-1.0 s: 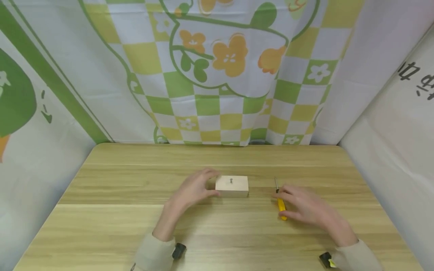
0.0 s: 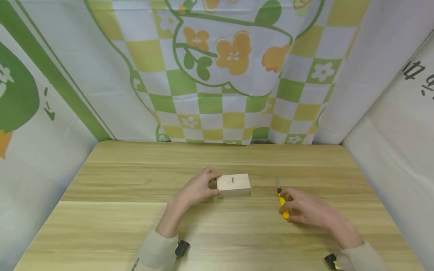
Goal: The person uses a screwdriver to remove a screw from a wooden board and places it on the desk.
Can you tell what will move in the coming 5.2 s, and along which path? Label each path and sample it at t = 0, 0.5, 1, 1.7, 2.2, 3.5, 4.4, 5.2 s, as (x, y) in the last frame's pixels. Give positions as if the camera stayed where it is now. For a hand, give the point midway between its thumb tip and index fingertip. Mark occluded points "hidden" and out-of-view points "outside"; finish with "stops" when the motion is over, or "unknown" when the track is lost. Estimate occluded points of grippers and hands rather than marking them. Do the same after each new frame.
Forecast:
yellow-handled screwdriver: (281, 199) (280, 198) (276, 193) (270, 182) (252, 171) (233, 164) stops
right hand: (276, 215) (272, 212) (267, 204) (266, 182) (250, 167) (227, 154) (223, 156) (222, 156)

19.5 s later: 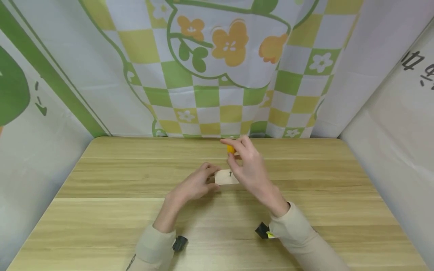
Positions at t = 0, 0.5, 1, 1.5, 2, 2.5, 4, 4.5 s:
right hand: (220, 147) (216, 147) (224, 147) (219, 148) (220, 148) (223, 148) (227, 149) (229, 146)

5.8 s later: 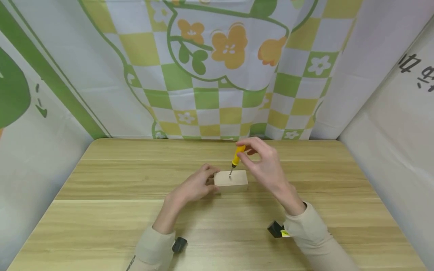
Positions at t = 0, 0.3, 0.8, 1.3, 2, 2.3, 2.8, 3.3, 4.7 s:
yellow-handled screwdriver: (236, 160) (239, 160) (245, 159) (251, 159) (264, 162) (269, 163) (272, 167) (276, 171) (273, 183)
small metal screw: (230, 176) (231, 176) (231, 176) (231, 176) (231, 176) (231, 176) (231, 176) hidden (210, 176)
left hand: (214, 177) (214, 177) (214, 177) (214, 177) (214, 177) (214, 177) (218, 174) (228, 175) (208, 170)
right hand: (231, 150) (235, 149) (241, 150) (249, 152) (261, 157) (265, 159) (269, 165) (273, 169) (268, 192)

